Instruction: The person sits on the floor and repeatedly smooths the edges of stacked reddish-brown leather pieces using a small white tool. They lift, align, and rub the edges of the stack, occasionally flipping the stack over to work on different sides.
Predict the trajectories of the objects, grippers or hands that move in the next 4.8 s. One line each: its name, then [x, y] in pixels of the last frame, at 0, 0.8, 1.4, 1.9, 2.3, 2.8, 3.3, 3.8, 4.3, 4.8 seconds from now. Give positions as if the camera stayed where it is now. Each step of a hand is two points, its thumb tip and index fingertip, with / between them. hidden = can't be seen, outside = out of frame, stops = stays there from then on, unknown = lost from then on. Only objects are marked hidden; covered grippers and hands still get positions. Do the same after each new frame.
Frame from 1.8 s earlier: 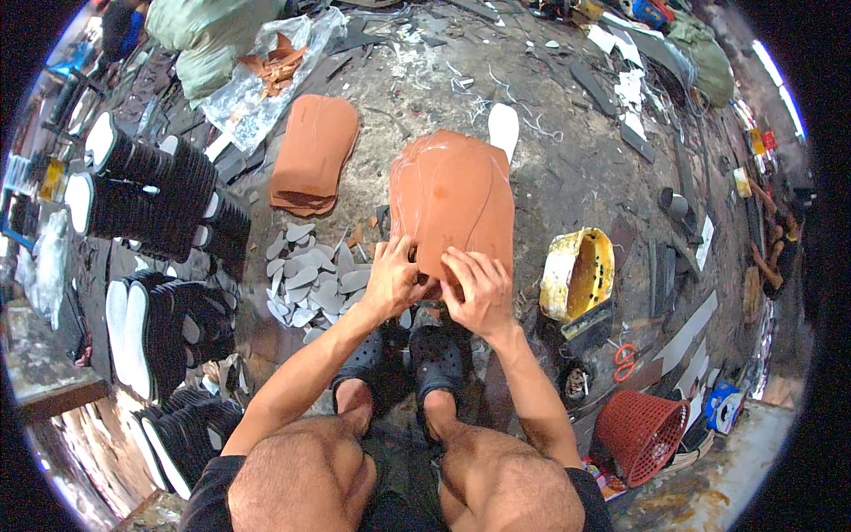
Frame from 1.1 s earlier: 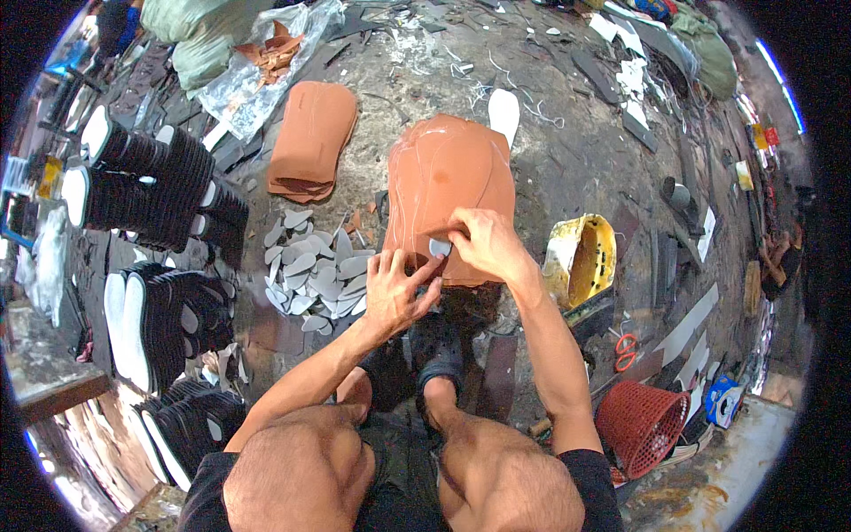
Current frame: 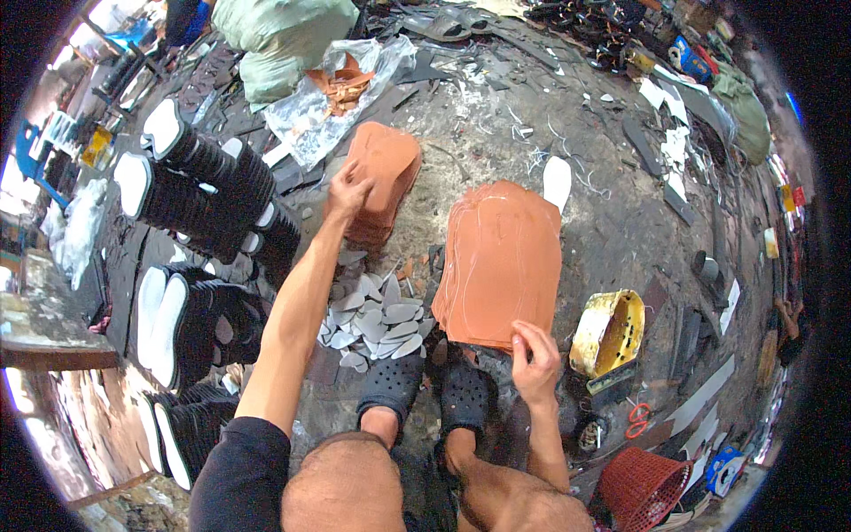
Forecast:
reddish-brown leather sheet: [380, 170] [417, 183] stops
reddish-brown leather sheet: [503, 266] [531, 274] [537, 277] [535, 286] [554, 268] [607, 234] [528, 269] [524, 264] [520, 269] [575, 314]
small grey teardrop piece: hidden [423, 294] [433, 303] [437, 317] [528, 327] [539, 353] hidden hidden hidden [532, 310]
left hand: [417, 189]/[400, 166] [425, 324]/[426, 312] [423, 310]/[418, 295] [432, 318]/[421, 314] [513, 338]/[519, 327] [522, 363]/[528, 357] [509, 336]/[518, 316] [508, 335]/[519, 319] [496, 336]/[492, 330] [508, 344]/[521, 333]
right hand: [543, 346]/[543, 335] [520, 324]/[522, 311] [540, 309]/[538, 290] [491, 365]/[490, 337] [599, 301]/[601, 297] [646, 267]/[637, 270] [520, 338]/[528, 323] [536, 331]/[539, 319] [519, 346]/[524, 330] [601, 319]/[623, 280]

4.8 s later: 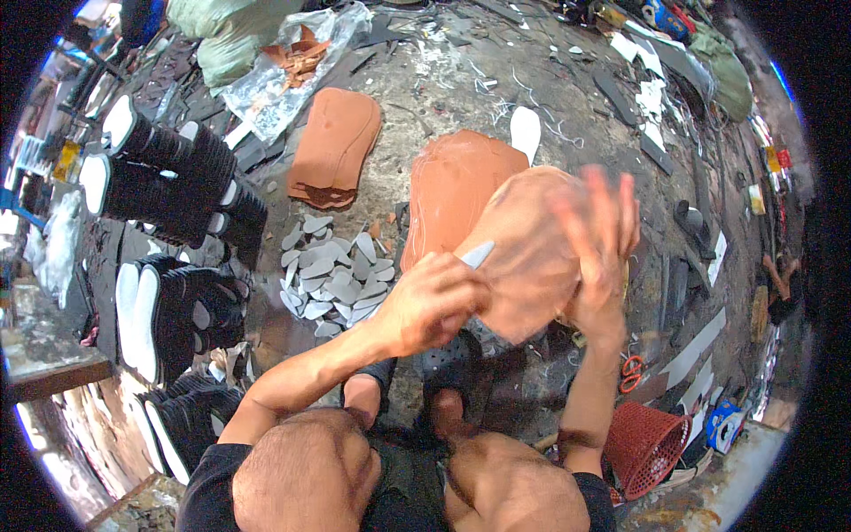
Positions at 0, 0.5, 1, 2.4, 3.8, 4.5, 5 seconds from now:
reddish-brown leather sheet: [527, 253] [474, 217] [474, 217] [470, 192] [367, 100] [339, 136] [339, 136]
reddish-brown leather sheet: hidden hidden hidden hidden [476, 215] [588, 150] [471, 224]
small grey teardrop piece: hidden hidden [427, 279] [467, 258] hidden hidden hidden
left hand: [456, 296]/[467, 281] [362, 245]/[370, 238] [423, 294]/[423, 279] [458, 282]/[464, 264] [324, 154]/[297, 142] [366, 259]/[359, 254] [366, 273]/[361, 252]
right hand: [559, 255]/[578, 208] [540, 231]/[575, 219] [437, 284]/[438, 269] [491, 262]/[494, 252] [491, 291]/[499, 266] [629, 193]/[629, 185] [462, 313]/[472, 285]

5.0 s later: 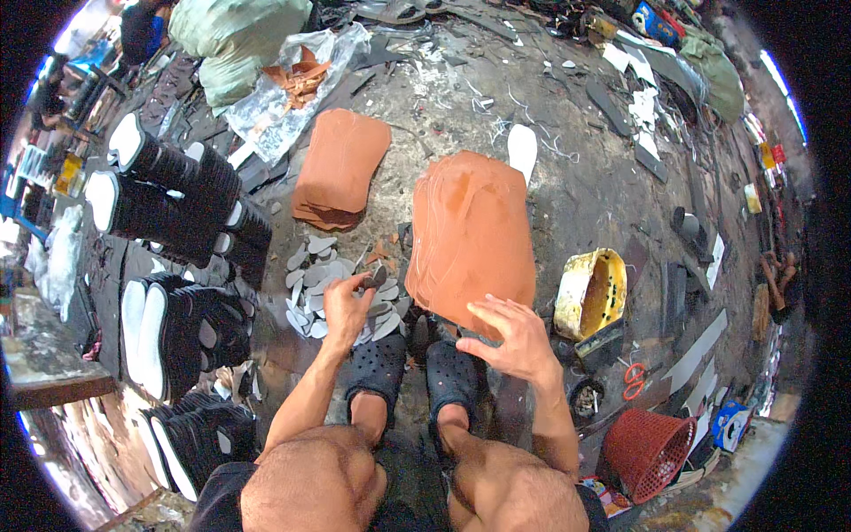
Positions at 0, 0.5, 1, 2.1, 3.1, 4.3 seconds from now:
reddish-brown leather sheet: [473, 245] [475, 247] [485, 243] [486, 230] [513, 214] [480, 237]
small grey teardrop piece: [375, 278] [389, 306] [426, 266] [462, 282] hidden hidden
left hand: [371, 293]/[367, 274] [367, 312]/[360, 275] [424, 283]/[417, 271] [456, 302]/[457, 285] [450, 284]/[441, 267] [449, 355]/[490, 332]
right hand: [467, 330]/[475, 304] [392, 305]/[396, 292] [478, 316]/[488, 293] [474, 285]/[478, 275] [547, 263]/[578, 245] [567, 351]/[575, 346]

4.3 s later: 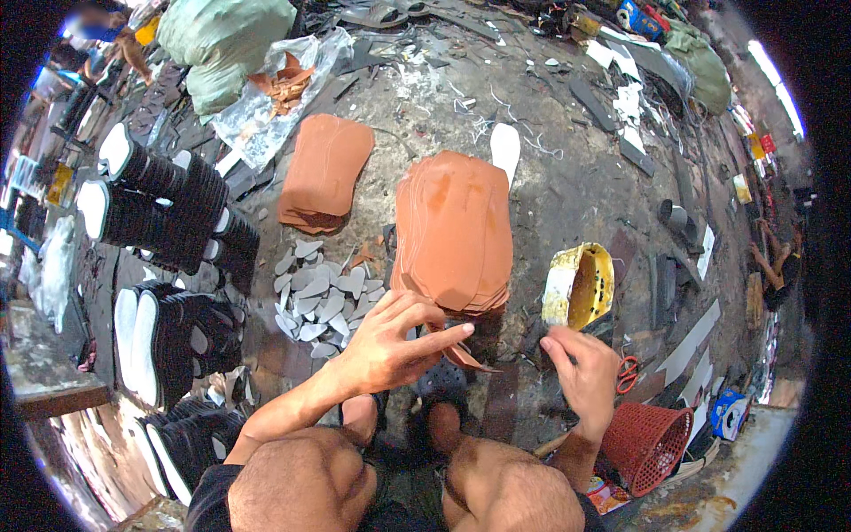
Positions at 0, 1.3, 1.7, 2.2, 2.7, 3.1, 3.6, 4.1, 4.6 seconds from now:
reddish-brown leather sheet: [456, 231] [455, 234] [461, 229] [487, 217] [468, 229] [463, 219] [464, 212] [462, 215] [464, 219]
small grey teardrop piece: hidden hidden [360, 283] [444, 253] [444, 258] [444, 262] [444, 267] hidden hidden
left hand: [432, 351]/[470, 326] [356, 298]/[352, 288] [349, 296]/[353, 287] [436, 276]/[436, 268] [429, 294]/[432, 278] [438, 286]/[440, 271] [436, 291]/[438, 275] [412, 274]/[411, 252] [442, 290]/[433, 246]
right hand: [553, 343]/[561, 337] [452, 270]/[457, 250] [449, 274]/[447, 246] [524, 222]/[522, 208] [466, 297]/[461, 278] [466, 276]/[459, 258] [469, 254]/[471, 244] [462, 281]/[461, 273] [454, 284]/[458, 274]

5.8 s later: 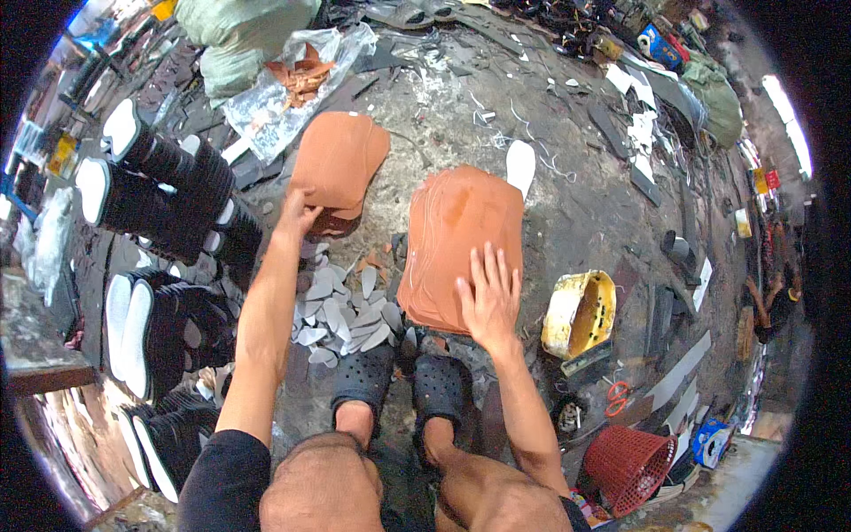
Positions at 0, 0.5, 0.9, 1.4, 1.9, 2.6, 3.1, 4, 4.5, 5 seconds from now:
reddish-brown leather sheet: [464, 247] [464, 251] [475, 254] [488, 245] [532, 280] [479, 247] [480, 242] [398, 156] [327, 160] [335, 162]
reddish-brown leather sheet: hidden hidden hidden hidden hidden hidden hidden [473, 249] [473, 249] [651, 114]
small grey teardrop piece: hidden [368, 274] [368, 270] [376, 275] [451, 279] [463, 290] [461, 297] hidden hidden hidden
left hand: [314, 186]/[311, 178] [365, 282]/[362, 261] [367, 272]/[364, 252] [374, 287]/[372, 278] [442, 299]/[442, 282] [452, 313]/[461, 292] [454, 328]/[459, 310] [376, 176]/[349, 143] [308, 187]/[298, 182] [356, 307]/[354, 296]
right hand: [461, 282]/[479, 252] [473, 210]/[484, 191] [489, 210]/[495, 201] [516, 318]/[527, 321] [549, 290]/[541, 290] [490, 289]/[492, 279] [477, 288]/[481, 288] [518, 316]/[518, 304] [458, 309]/[454, 289] [628, 180]/[625, 162]

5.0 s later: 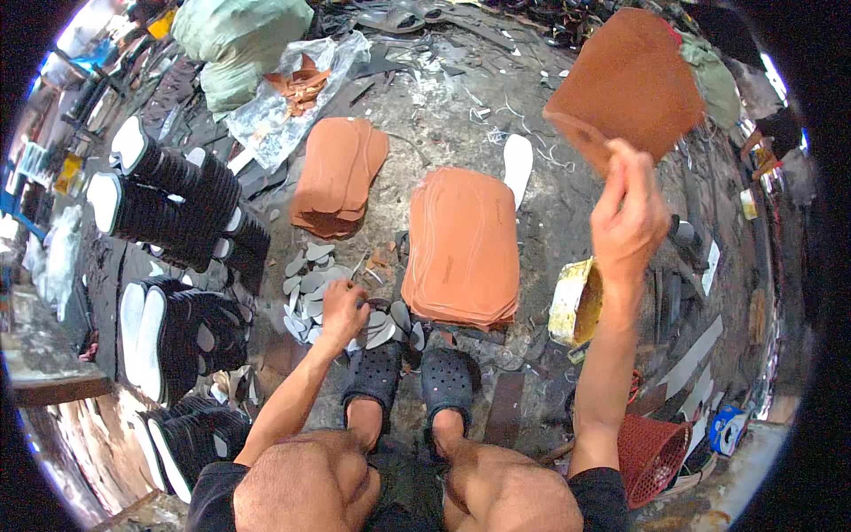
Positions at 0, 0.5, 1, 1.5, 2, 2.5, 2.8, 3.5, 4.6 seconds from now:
reddish-brown leather sheet: [628, 90] [479, 258] [479, 258] [479, 258] [516, 221] [483, 236] [482, 234] [480, 247] [475, 255]
small grey teardrop piece: hidden [418, 312] [435, 327] [431, 322] [458, 276] [461, 289] [456, 287] hidden hidden
left hand: [366, 305]/[364, 294] [415, 341]/[412, 324] [408, 345]/[418, 327] [414, 331]/[413, 303] [450, 298]/[450, 288] [447, 302]/[453, 285] [456, 317]/[456, 301] [373, 292]/[365, 272] [411, 346]/[409, 332]
right hand: [617, 160]/[612, 143] [423, 317]/[427, 301] [449, 312]/[449, 298] [439, 328]/[445, 304] [503, 278]/[498, 253] [475, 287]/[475, 275] [472, 278]/[477, 278] [519, 210]/[527, 200] [429, 338]/[428, 325]

